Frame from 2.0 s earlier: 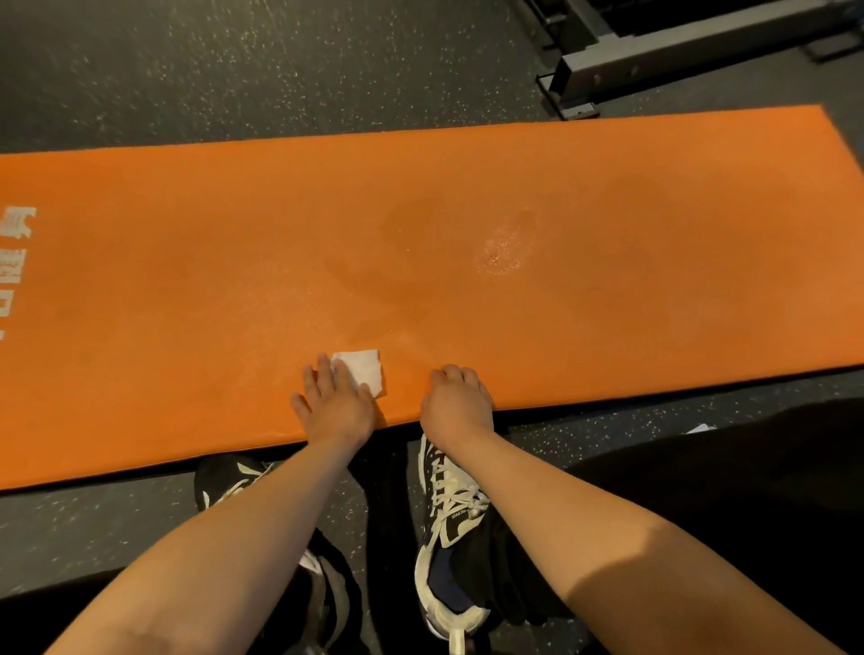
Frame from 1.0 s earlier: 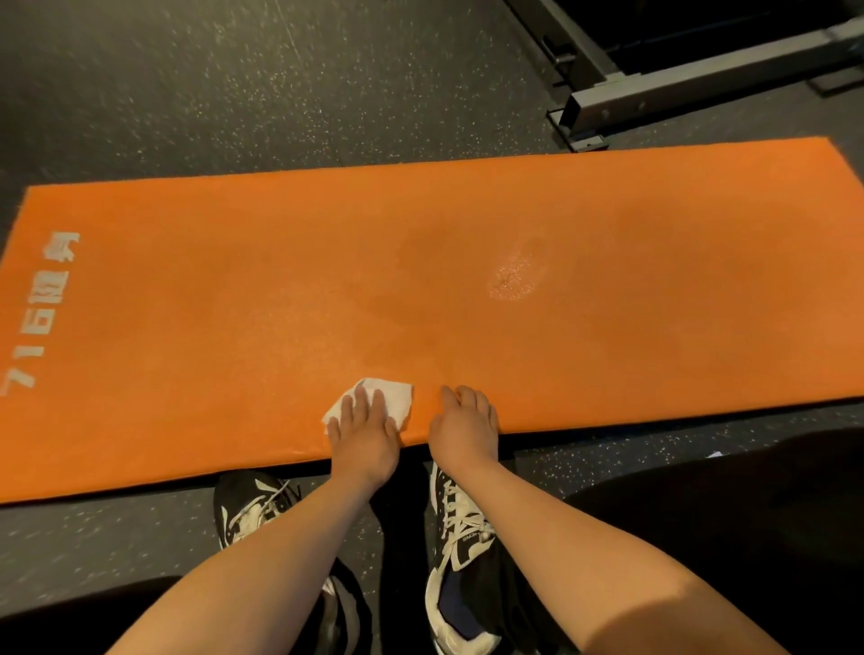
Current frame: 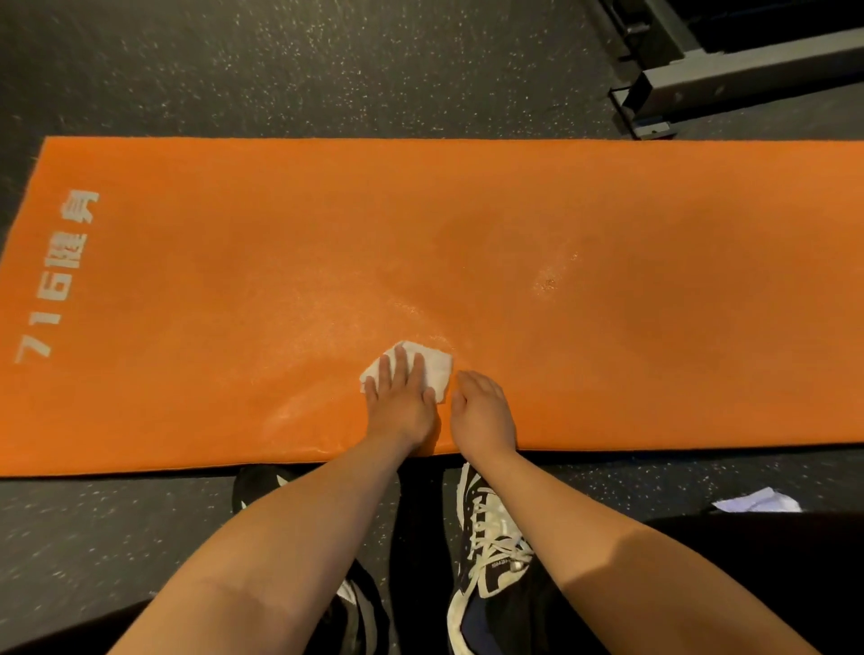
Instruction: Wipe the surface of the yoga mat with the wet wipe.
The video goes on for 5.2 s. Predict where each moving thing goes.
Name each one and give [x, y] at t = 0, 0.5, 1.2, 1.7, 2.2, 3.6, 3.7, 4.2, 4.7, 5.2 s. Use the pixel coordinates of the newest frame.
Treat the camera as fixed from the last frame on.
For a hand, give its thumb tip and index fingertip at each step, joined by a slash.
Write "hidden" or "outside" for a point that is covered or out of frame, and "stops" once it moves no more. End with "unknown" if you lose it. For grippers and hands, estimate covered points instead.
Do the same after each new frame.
white wet wipe: [409, 369] [446, 375] [411, 415] [402, 424] [432, 425] [463, 407] [455, 407] [431, 424] [462, 406] [455, 373]
orange yoga mat: [467, 282] [467, 282] [467, 282] [467, 282] [467, 282] [479, 284] [479, 286] [479, 304] [456, 302] [456, 302]
left hand: [428, 385]/[416, 352] [453, 392]/[450, 359] [417, 431]/[407, 397] [404, 442]/[389, 405] [434, 450]/[434, 411] [415, 426]/[413, 424] [411, 427]/[407, 429] [385, 466]/[385, 458] [407, 455]/[411, 423] [407, 419]/[404, 386]
right hand: [461, 389]/[462, 371] [481, 391]/[481, 368] [458, 419]/[457, 396] [439, 435]/[439, 405] [457, 422]/[455, 386] [467, 426]/[459, 403] [461, 427]/[452, 404] [441, 444]/[435, 416] [460, 430]/[466, 398] [449, 401]/[452, 363]

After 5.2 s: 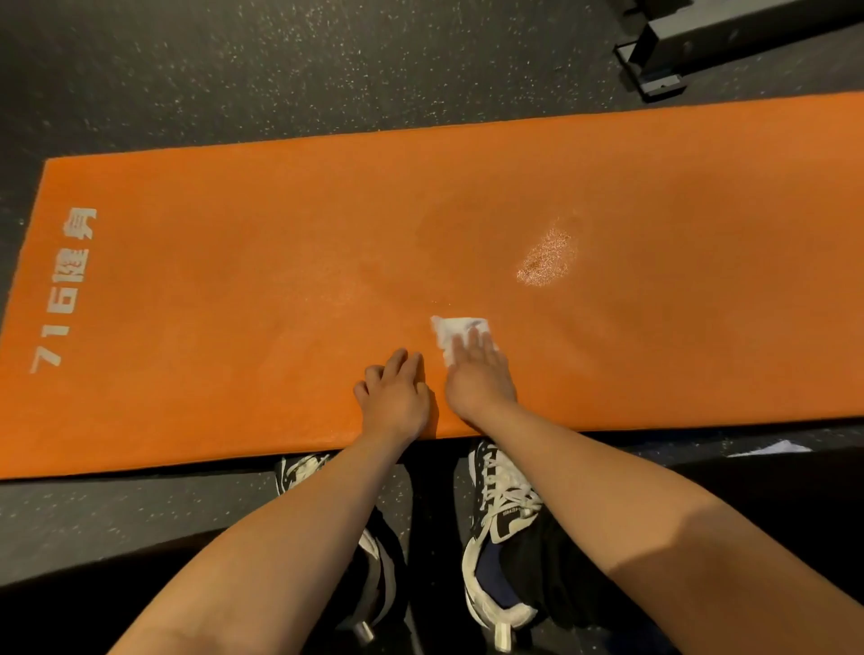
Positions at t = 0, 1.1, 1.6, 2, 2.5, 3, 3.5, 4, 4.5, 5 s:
white wet wipe: [462, 338] [468, 374] [506, 372] [495, 369] [481, 338] [438, 311] [425, 309] [451, 290] [386, 289] [383, 277]
left hand: [416, 381]/[412, 352] [448, 399]/[441, 374] [452, 406]/[447, 379] [453, 407]/[448, 379] [433, 375]/[432, 352] [419, 337]/[418, 313] [407, 343]/[404, 313] [388, 338]/[376, 306] [376, 324]/[370, 297] [361, 316]/[356, 289]
right hand: [456, 365]/[459, 329] [472, 398]/[474, 368] [499, 401]/[507, 367] [491, 396]/[499, 365] [472, 370]/[477, 333] [434, 343]/[439, 311] [437, 339]/[432, 303] [439, 321]/[450, 288] [385, 325]/[386, 291] [390, 306]/[386, 275]

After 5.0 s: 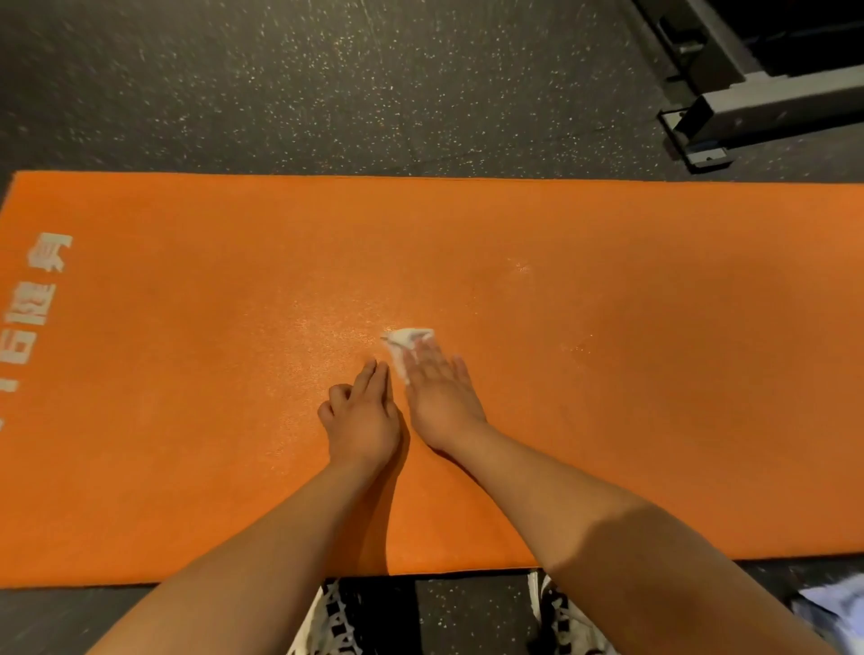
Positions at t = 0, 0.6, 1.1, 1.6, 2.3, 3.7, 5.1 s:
white wet wipe: [410, 347] [395, 356] [479, 366] [477, 374] [394, 367] [478, 446] [481, 452]
left hand: [385, 395]/[378, 360] [391, 400]/[379, 364] [420, 424]/[419, 385] [425, 426]/[425, 391] [384, 438]/[372, 404] [469, 454]/[455, 434] [464, 462]/[466, 430]
right hand: [418, 383]/[413, 344] [400, 398]/[395, 361] [470, 401]/[478, 366] [463, 414]/[471, 373] [400, 406]/[394, 367] [475, 487]/[470, 441] [492, 474]/[482, 436]

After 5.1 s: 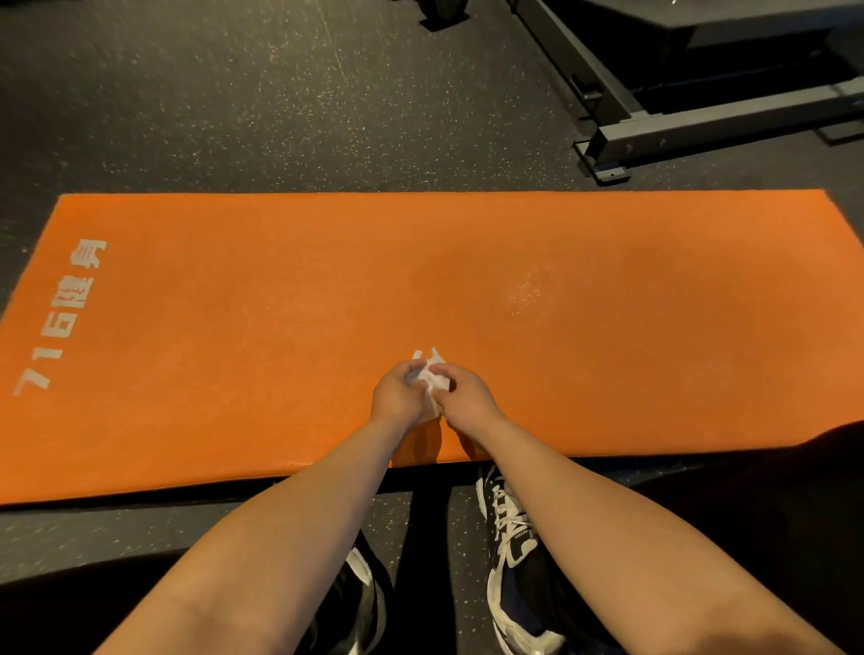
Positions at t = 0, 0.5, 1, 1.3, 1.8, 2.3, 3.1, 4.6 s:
white wet wipe: [431, 377] [436, 374] [437, 345] [435, 320] [426, 306] [456, 305] [443, 284] [406, 265]
left hand: [417, 383]/[420, 364] [424, 371]/[412, 385] [424, 343]/[429, 340] [419, 322]/[425, 311] [407, 326]/[400, 302] [407, 324]/[402, 300] [397, 323]/[396, 299] [390, 290]/[385, 270]
right hand: [438, 390]/[431, 367] [446, 363]/[447, 370] [457, 349]/[451, 337] [425, 345]/[422, 319] [420, 324]/[421, 298] [444, 321]/[453, 297] [426, 299]/[435, 277] [407, 278]/[405, 259]

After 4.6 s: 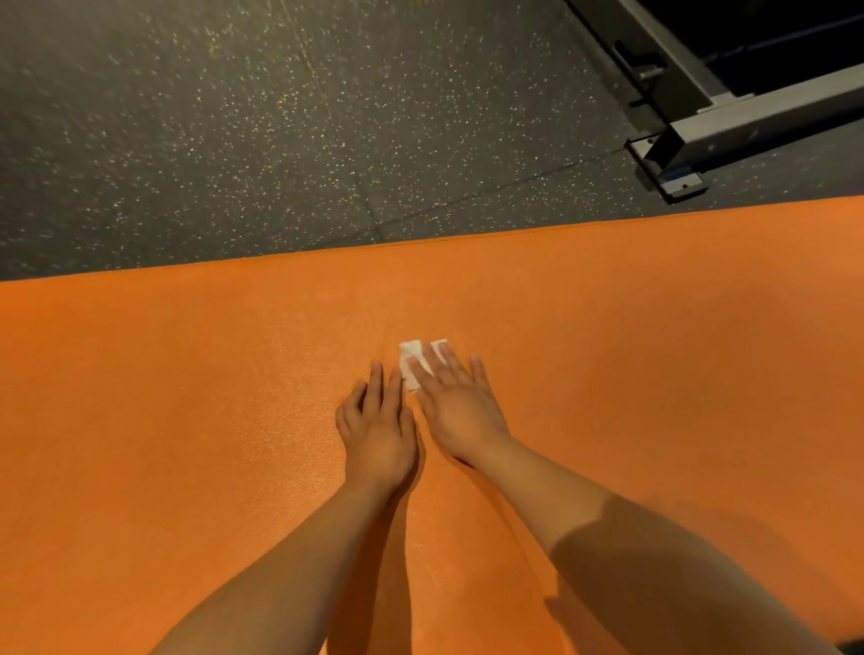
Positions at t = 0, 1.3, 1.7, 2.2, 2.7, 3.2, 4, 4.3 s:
white wet wipe: [423, 362] [446, 347] [463, 349] [445, 355] [432, 335] [453, 328] [420, 285] [413, 269]
left hand: [403, 405]/[394, 369] [404, 404]/[397, 370] [404, 406]/[396, 370] [407, 396]/[396, 363] [417, 374]/[408, 345] [411, 375]/[408, 346] [394, 327]/[387, 297] [393, 304]/[387, 272]
right hand: [426, 385]/[419, 350] [437, 371]/[441, 335] [456, 377]/[463, 340] [430, 381]/[435, 346] [423, 360]/[419, 327] [450, 347]/[447, 315] [423, 305]/[420, 273] [407, 297]/[403, 261]

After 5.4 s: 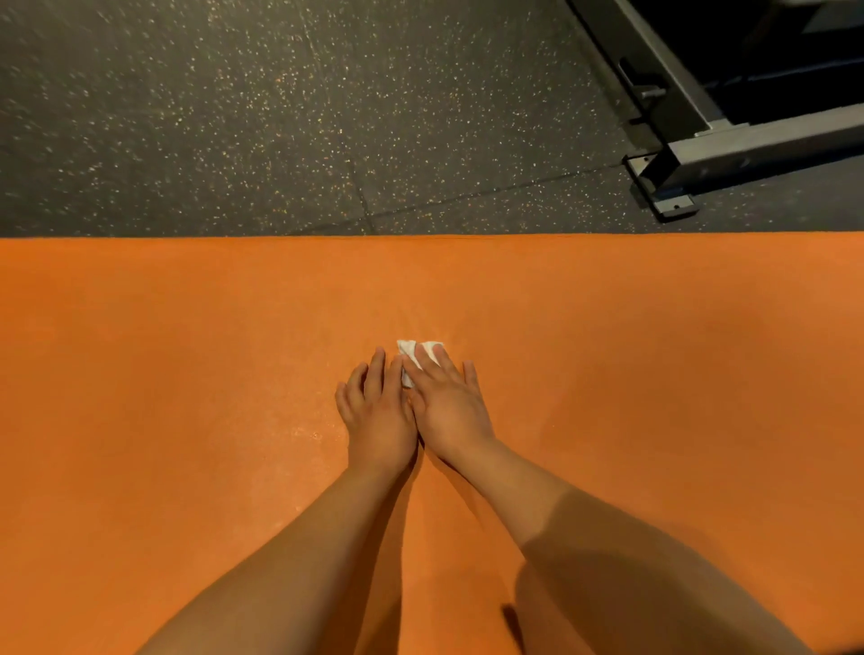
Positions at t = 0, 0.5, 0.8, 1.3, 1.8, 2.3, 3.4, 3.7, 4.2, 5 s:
white wet wipe: [420, 361] [453, 517] [484, 551] [494, 632] outside outside [439, 636] [470, 620] [481, 594] [496, 623]
left hand: [402, 390]/[398, 364] [431, 559]/[422, 510] [446, 600]/[441, 556] outside/[470, 617] outside/[483, 646] outside outside/[433, 599] outside/[479, 599] [481, 629]/[480, 569] outside/[491, 593]
right hand: [413, 383]/[403, 351] [443, 545]/[435, 501] [472, 582]/[467, 531] outside/[475, 610] outside/[516, 636] outside outside/[460, 602] [500, 640]/[492, 589] [511, 629]/[502, 581] [536, 646]/[533, 594]

